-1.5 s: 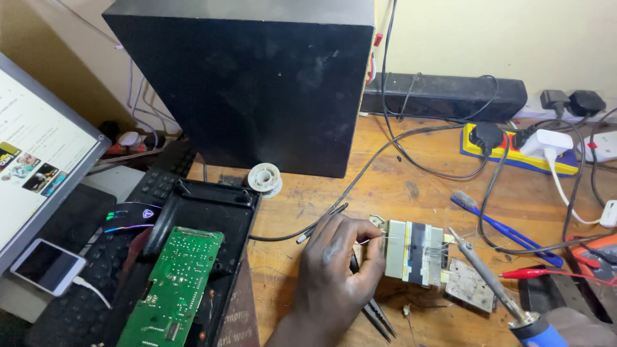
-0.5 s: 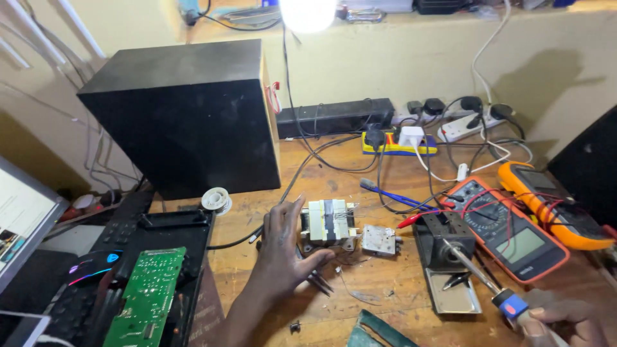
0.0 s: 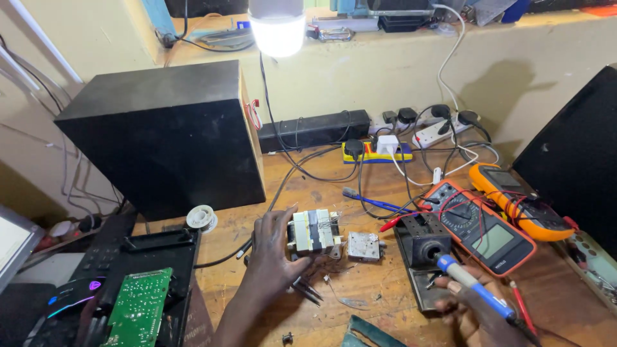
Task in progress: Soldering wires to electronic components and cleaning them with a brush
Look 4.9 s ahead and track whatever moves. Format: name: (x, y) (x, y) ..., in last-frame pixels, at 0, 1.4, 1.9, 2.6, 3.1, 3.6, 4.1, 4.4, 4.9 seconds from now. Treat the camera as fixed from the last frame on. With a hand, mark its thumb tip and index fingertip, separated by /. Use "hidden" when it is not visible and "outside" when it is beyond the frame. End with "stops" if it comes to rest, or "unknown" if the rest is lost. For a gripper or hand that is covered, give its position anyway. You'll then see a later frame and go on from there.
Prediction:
blue and grey soldering iron: (453, 269) (430, 277) stops
blue toothbrush: (378, 203) (381, 154) (383, 169) (391, 164) (398, 133) (319, 249) (321, 250) (332, 240) (336, 238)
right hand: (455, 286)/(447, 278) (371, 165)/(384, 161) (382, 184)/(388, 174) (394, 177)/(397, 180) (384, 139)/(378, 139) (317, 261)/(314, 248) (317, 257)/(312, 249) (323, 252)/(319, 238) (329, 251)/(324, 239)

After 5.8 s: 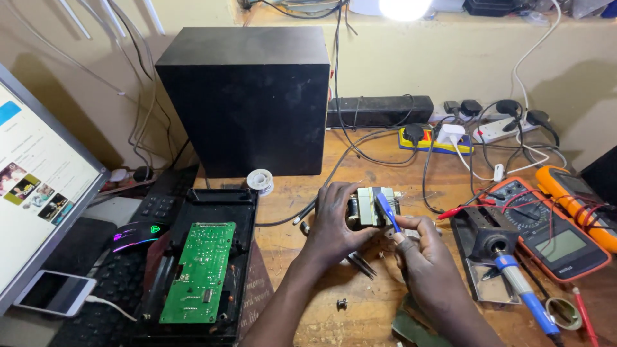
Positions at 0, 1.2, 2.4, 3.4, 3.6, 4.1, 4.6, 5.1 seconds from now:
blue toothbrush: (396, 227) (434, 202) (403, 194) (416, 207) (416, 207) (450, 184) (448, 190) (436, 193)
left hand: (377, 229)/(361, 186) (377, 229)/(362, 185) (374, 237)/(370, 191) (369, 227)/(364, 188) (370, 227)/(364, 188) (368, 223)/(362, 183) (363, 226)/(361, 183) (347, 203)/(353, 194)
right hand: (391, 235)/(385, 225) (441, 214)/(429, 202) (381, 205)/(396, 207) (392, 215)/(398, 211) (394, 215)/(398, 212) (452, 192)/(441, 168) (442, 196)/(444, 172) (426, 181)/(420, 167)

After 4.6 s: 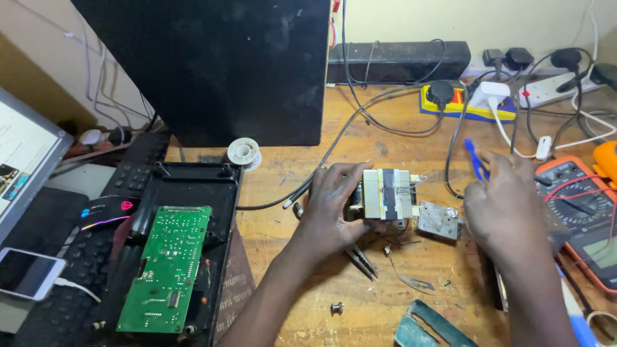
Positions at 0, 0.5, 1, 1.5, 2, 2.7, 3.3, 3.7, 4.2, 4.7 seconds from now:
blue and grey soldering iron: (567, 292) (567, 292) (567, 292) (563, 279) outside (599, 274) (489, 239) (485, 240) (486, 240) (487, 223)
blue toothbrush: (480, 172) (461, 172) stops
thin piece of solder wire: hidden hidden hidden hidden hidden hidden (377, 204) (377, 202) (376, 202) (364, 196)
left hand: (369, 220)/(370, 165) (349, 200)/(358, 185) (346, 193)/(351, 178) (353, 198)/(351, 203) (351, 210)/(349, 216) (378, 219)/(375, 231) (366, 208)/(362, 217) (363, 207)/(361, 214) (363, 207)/(363, 211) (349, 208)/(349, 210)
right hand: (476, 185)/(480, 151) (467, 177)/(459, 156) (465, 235)/(451, 215) (551, 282)/(525, 279) outside outside (537, 260)/(512, 237) (534, 261)/(507, 239) (536, 261)/(510, 237) (527, 238)/(509, 220)

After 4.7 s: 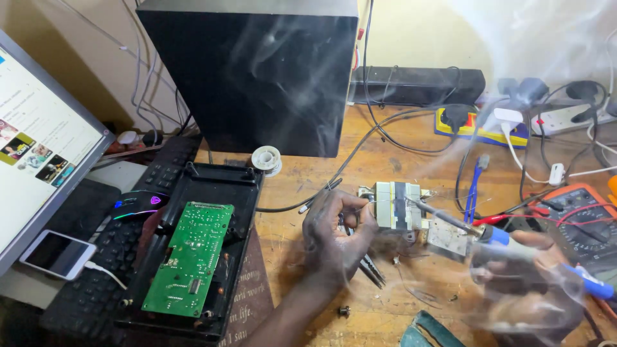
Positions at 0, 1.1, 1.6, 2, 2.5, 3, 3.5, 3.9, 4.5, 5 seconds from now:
blue and grey soldering iron: (498, 239) (480, 234) (479, 234) (483, 232) (493, 226) (485, 229) (482, 228) (479, 218) (465, 217) (466, 216)
thin piece of solder wire: (380, 200) (377, 192) (376, 192) (376, 192) (387, 192) (385, 192) (383, 192) (378, 189) (368, 186) (369, 185)
left hand: (365, 209)/(365, 212) (362, 200)/(361, 203) (361, 199)/(360, 202) (361, 199)/(361, 202) (372, 197)/(371, 202) (372, 197)/(371, 203) (372, 196)/(371, 203) (365, 196)/(364, 202) (360, 193)/(358, 198) (359, 192)/(357, 197)
right hand: (537, 256)/(520, 238) (520, 264)/(506, 239) (520, 264)/(503, 238) (522, 262)/(507, 236) (531, 247)/(519, 230) (526, 250)/(510, 230) (522, 249)/(507, 231) (518, 240)/(507, 218) (499, 234)/(494, 219) (501, 237)/(491, 221)

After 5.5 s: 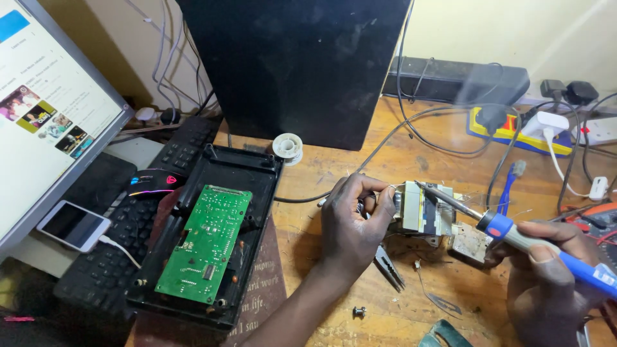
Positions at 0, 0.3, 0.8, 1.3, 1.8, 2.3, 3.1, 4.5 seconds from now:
blue and grey soldering iron: (498, 227) (503, 227) (513, 229) (542, 228) (534, 244) (522, 248) (519, 248) (525, 251)
right hand: (536, 253)/(525, 231) (541, 252)/(529, 232) (553, 254)/(544, 232) (595, 247)/(568, 227) (575, 264)/(566, 249) (567, 278)/(551, 252) (563, 275)/(550, 251) (572, 280)/(557, 253)

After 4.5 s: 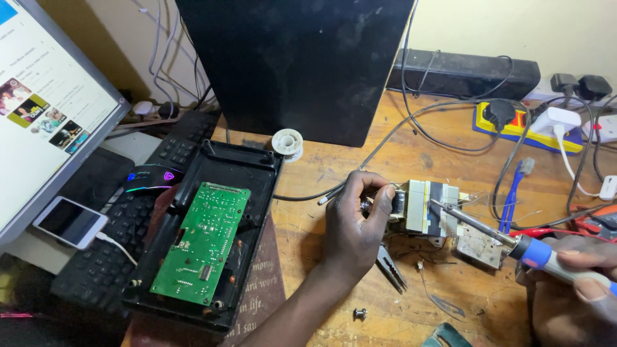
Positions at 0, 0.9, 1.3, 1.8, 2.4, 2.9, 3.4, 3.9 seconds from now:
left hand: (388, 189)/(387, 191) (387, 189)/(386, 191) (387, 188)/(387, 191) (387, 190)/(386, 192) (396, 185)/(399, 185) (424, 229)/(418, 171) (424, 229)/(420, 175) (425, 228)/(420, 176)
right hand: (584, 285)/(568, 256) (573, 287)/(560, 256) (572, 287)/(560, 256) (576, 288)/(563, 258) (580, 290)/(567, 261) (580, 288)/(563, 264) stops

